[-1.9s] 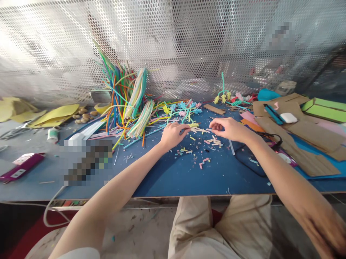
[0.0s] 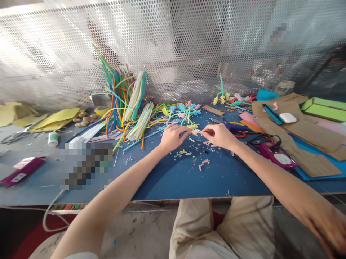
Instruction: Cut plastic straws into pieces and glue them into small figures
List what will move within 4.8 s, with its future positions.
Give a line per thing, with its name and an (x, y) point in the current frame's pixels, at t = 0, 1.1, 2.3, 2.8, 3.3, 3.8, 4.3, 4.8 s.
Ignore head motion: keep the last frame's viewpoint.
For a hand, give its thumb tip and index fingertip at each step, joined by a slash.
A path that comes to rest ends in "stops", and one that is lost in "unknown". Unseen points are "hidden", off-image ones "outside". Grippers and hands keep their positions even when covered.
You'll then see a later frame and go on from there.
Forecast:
left hand: (190, 133)/(190, 132) (190, 133)/(191, 132) (189, 131)/(189, 130) (190, 131)/(189, 131) (192, 135)/(191, 131) (190, 133)/(192, 132) (192, 134)/(191, 134) (196, 139)/(198, 139)
right hand: (202, 134)/(203, 136) (202, 133)/(203, 137) (204, 133)/(203, 136) (204, 134)/(203, 136) (204, 134)/(203, 136) (204, 135)/(203, 136) (210, 130)/(210, 131) (205, 136)/(202, 137)

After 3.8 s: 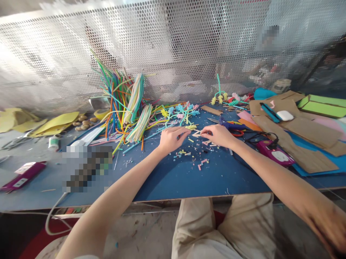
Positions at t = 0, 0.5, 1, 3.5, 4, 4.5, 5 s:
yellow and orange handled scissors: (231, 130) (231, 130) (231, 130) (222, 124) (222, 124) (210, 115) (202, 132)
left hand: (188, 134)/(190, 133) (190, 135)/(189, 135) (194, 139)/(196, 139) (188, 135)/(187, 137) stops
right hand: (202, 135)/(202, 136) (209, 130)/(208, 131) (203, 136)/(201, 137) (223, 130)/(226, 127) (228, 129)/(231, 122) (212, 122)/(215, 123) (207, 135)/(207, 135)

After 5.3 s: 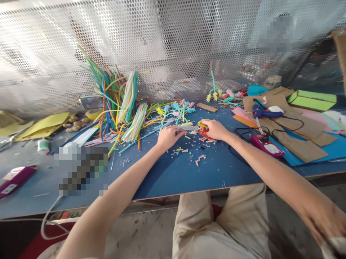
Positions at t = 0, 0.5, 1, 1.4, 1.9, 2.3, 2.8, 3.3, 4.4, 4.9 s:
yellow and orange handled scissors: (197, 129) (199, 127) (198, 135) (203, 122) (202, 119) (200, 121) (200, 122) (200, 122) (201, 118) (201, 119)
pink and yellow arrow-shaped straw figure: (192, 132) (188, 126) (189, 125) (181, 115) (179, 115) (181, 114) (182, 115) (183, 115) (183, 109) (186, 108)
left hand: (185, 132)/(183, 132) (182, 131)/(185, 127) (183, 128)/(184, 128) (175, 122)/(176, 121) (176, 122)/(177, 120) (176, 122)/(177, 120) (178, 123)/(179, 121) (178, 123)/(179, 122) (175, 121)/(177, 118) (176, 122)/(177, 117)
right hand: (204, 132)/(202, 130) (203, 124)/(204, 125) (204, 127)/(202, 130) (199, 128)/(207, 121) (200, 125)/(208, 120) (201, 126)/(207, 123) (203, 126)/(206, 125) (204, 127)/(207, 125) (201, 125)/(209, 121) (202, 125)/(208, 121)

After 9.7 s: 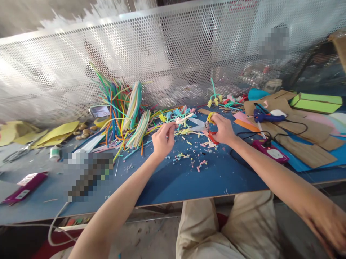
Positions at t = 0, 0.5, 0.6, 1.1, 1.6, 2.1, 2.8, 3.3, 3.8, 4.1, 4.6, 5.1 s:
yellow and orange handled scissors: (205, 126) (214, 110) (213, 112) (218, 126) stops
pink and yellow arrow-shaped straw figure: (183, 119) (184, 124) (187, 126) (192, 133) stops
left hand: (173, 128)/(176, 125) (179, 129)/(181, 124) (181, 131)/(183, 127) (186, 136)/(188, 135) stops
right hand: (204, 131)/(210, 126) (212, 118)/(216, 114) (213, 121)/(218, 115) (199, 136)/(197, 133) (200, 136)/(200, 138) (197, 136)/(196, 135) (197, 136)/(196, 135) (198, 136)/(197, 136) (198, 135)/(193, 135) (198, 136)/(190, 133) (198, 134)/(191, 129) (196, 136)/(193, 131)

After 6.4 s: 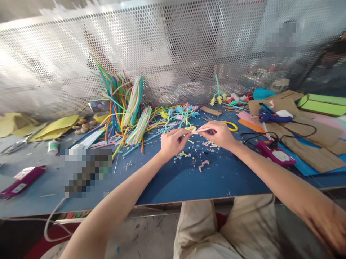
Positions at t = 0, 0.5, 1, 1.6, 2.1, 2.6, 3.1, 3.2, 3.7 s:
pink and yellow arrow-shaped straw figure: (196, 132) (195, 131) (206, 155) stops
left hand: (190, 135)/(190, 134) (189, 134)/(190, 134) (196, 146)/(198, 147) (195, 138)/(194, 138) (190, 133)/(188, 135) (193, 142)/(192, 142) (192, 145)/(194, 146) (192, 145)/(193, 145) (191, 142)/(190, 142)
right hand: (199, 133)/(199, 132) (206, 125)/(205, 125) (210, 120)/(203, 120) (221, 120)/(196, 122) (205, 131)/(200, 130) (203, 137)/(203, 139) (206, 129)/(207, 133) (205, 130)/(207, 134) (204, 136)/(202, 137)

